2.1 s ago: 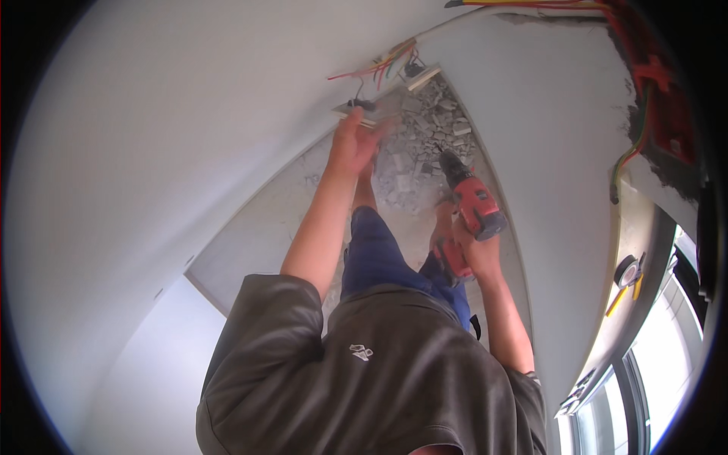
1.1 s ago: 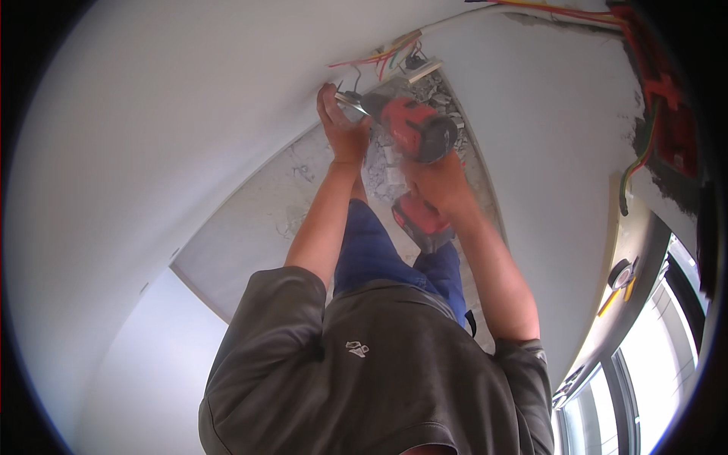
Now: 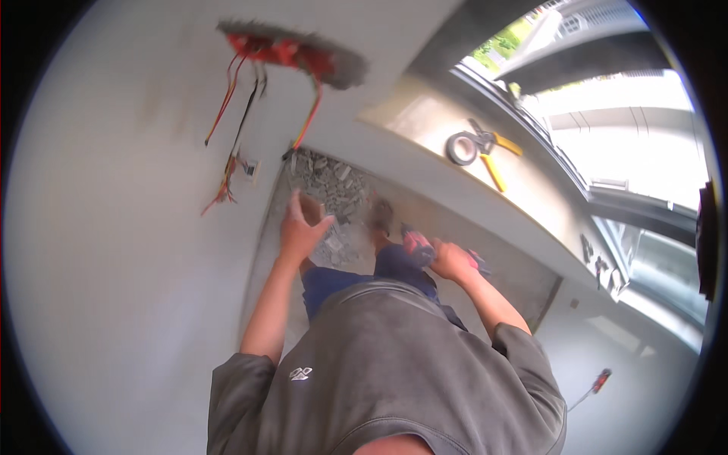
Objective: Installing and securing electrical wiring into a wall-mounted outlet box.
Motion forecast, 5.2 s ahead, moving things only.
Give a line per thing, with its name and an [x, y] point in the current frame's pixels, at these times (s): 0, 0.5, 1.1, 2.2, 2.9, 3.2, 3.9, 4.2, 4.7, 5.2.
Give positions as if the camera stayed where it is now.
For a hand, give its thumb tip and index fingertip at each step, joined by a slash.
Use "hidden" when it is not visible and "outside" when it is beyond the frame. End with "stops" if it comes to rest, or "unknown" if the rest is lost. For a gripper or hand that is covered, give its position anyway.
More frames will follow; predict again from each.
red and black cordless drill: [430, 251] [440, 295] [465, 270] [284, 173] [277, 162] [280, 168] [282, 172] [280, 174] [285, 173] [407, 217]
plain beige square switch plate: [311, 209] [425, 99] [439, 101] stops
beige square socket outlet: [251, 171] [251, 171] [251, 171] [250, 183] [253, 180] [252, 181] [253, 182] [252, 183] [254, 183] [309, 220]
left hand: [329, 218]/[294, 191] [443, 117]/[410, 71] [295, 190]/[304, 188] [244, 190]/[251, 170] [242, 187]/[252, 168] [247, 183]/[252, 169] [249, 182]/[254, 170] [248, 181]/[253, 169] [249, 181]/[255, 170] [314, 210]/[309, 211]
right hand: [432, 256]/[434, 248] [440, 306]/[441, 301] [460, 284]/[461, 284] [286, 194]/[284, 190] [280, 186]/[281, 185] [282, 191]/[280, 189] [283, 197]/[280, 194] [281, 197]/[279, 194] [285, 197]/[283, 193] [409, 235]/[410, 229]

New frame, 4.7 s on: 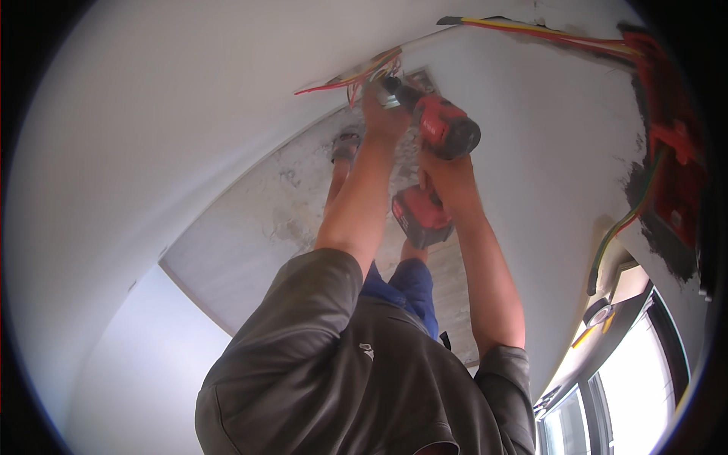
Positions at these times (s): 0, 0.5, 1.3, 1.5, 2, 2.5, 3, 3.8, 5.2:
red and black cordless drill: [444, 127] [485, 259] [436, 310] [445, 304] [458, 324] [527, 437] [570, 405] stops
beige square socket outlet: [388, 93] [401, 175] [595, 376] [590, 382] [596, 358] [584, 354] [587, 356] [594, 351] [594, 351]
left hand: [375, 79]/[393, 75] [413, 168]/[403, 159] [576, 363]/[618, 332] [571, 367]/[611, 355] [586, 348]/[615, 335] [571, 340]/[601, 339] [584, 340]/[605, 340] [591, 338]/[604, 341] [362, 195]/[367, 187]
right hand: [422, 157]/[422, 147] [473, 277]/[476, 270] [423, 311]/[422, 312] [432, 306]/[431, 305] [446, 331]/[451, 323] [526, 429]/[534, 424] [560, 404]/[576, 399] [535, 412]/[533, 407] [544, 345]/[545, 344]

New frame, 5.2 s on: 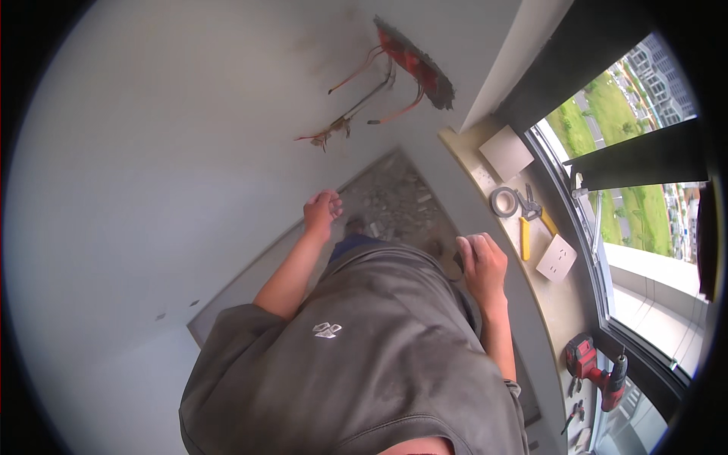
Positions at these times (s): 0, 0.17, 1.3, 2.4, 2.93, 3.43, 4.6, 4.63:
left hand: [329, 192]/[334, 191] [314, 186]/[318, 185] [283, 218]/[287, 223] [284, 257]/[285, 256] [271, 254]/[273, 255] [267, 249]/[269, 250] [258, 257]/[260, 257] [259, 256]/[261, 256]
right hand: [464, 241]/[465, 239] [441, 224]/[442, 221] [455, 250]/[458, 243] [416, 355]/[421, 352] [349, 382]/[356, 380] [342, 368]/[348, 365] [362, 355]/[368, 351] [362, 357]/[367, 353]

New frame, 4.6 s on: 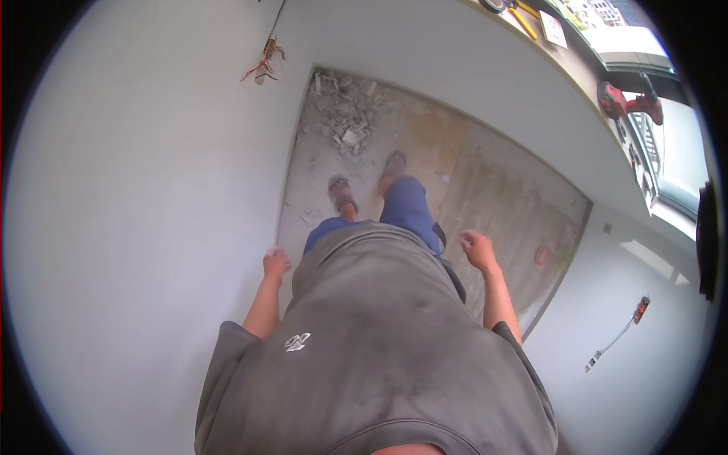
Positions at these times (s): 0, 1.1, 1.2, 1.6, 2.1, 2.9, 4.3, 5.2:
left hand: [281, 251]/[282, 250] [376, 267]/[365, 274] [374, 259]/[362, 266] [385, 244]/[374, 248] [365, 243]/[355, 246] [372, 253]/[362, 257] [396, 273]/[387, 275] [341, 296]/[341, 294]
right hand: [463, 239]/[462, 233] [485, 134]/[481, 134] [484, 135]/[479, 135] [492, 136]/[489, 137] [498, 154]/[499, 152] [500, 155]/[496, 151] [478, 138]/[479, 137] [501, 201]/[501, 200]

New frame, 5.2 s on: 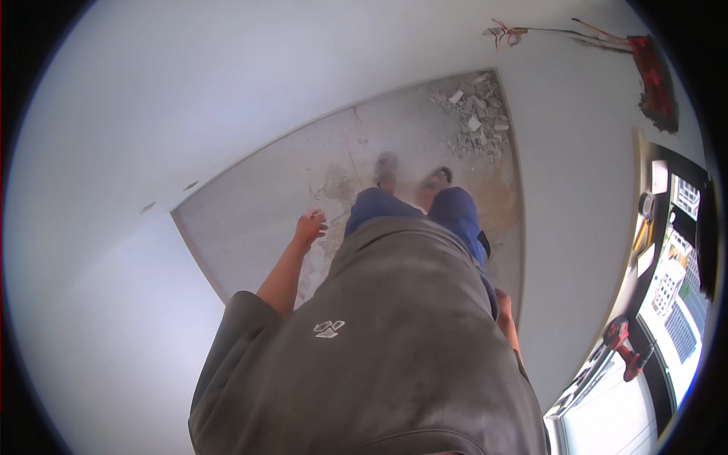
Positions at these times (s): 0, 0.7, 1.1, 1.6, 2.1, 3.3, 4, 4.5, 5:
left hand: [323, 212]/[322, 211] [320, 237]/[317, 232] [318, 229]/[311, 223] [323, 232]/[316, 224] [319, 249]/[313, 242] [315, 222]/[311, 215] [320, 202]/[317, 195] [310, 204]/[308, 194] [384, 133]/[381, 123]
right hand: [491, 293]/[490, 292] [485, 262]/[482, 262] [468, 270]/[467, 269] [473, 261]/[471, 264] [473, 255]/[470, 259] [465, 261]/[461, 261] [468, 269]/[466, 270] [485, 244]/[482, 240] [416, 301]/[414, 301]

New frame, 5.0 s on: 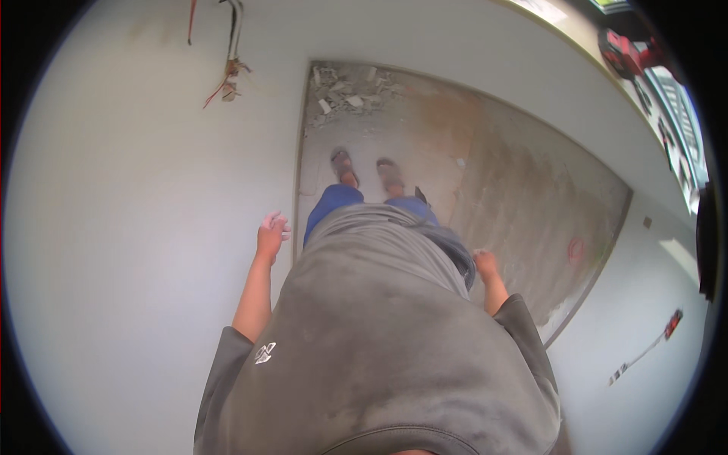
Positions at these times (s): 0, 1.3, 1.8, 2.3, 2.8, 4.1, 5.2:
left hand: [282, 219]/[280, 213] [264, 203]/[266, 201] [267, 178]/[270, 176] [286, 142]/[288, 138] [300, 145]/[301, 140] [296, 186]/[299, 185] [325, 191]/[330, 194]
right hand: [474, 256]/[474, 258] [430, 235]/[433, 236] [427, 225]/[426, 221] [380, 283]/[382, 285] [400, 248]/[401, 245] [476, 151]/[475, 154] [490, 115]/[488, 113]

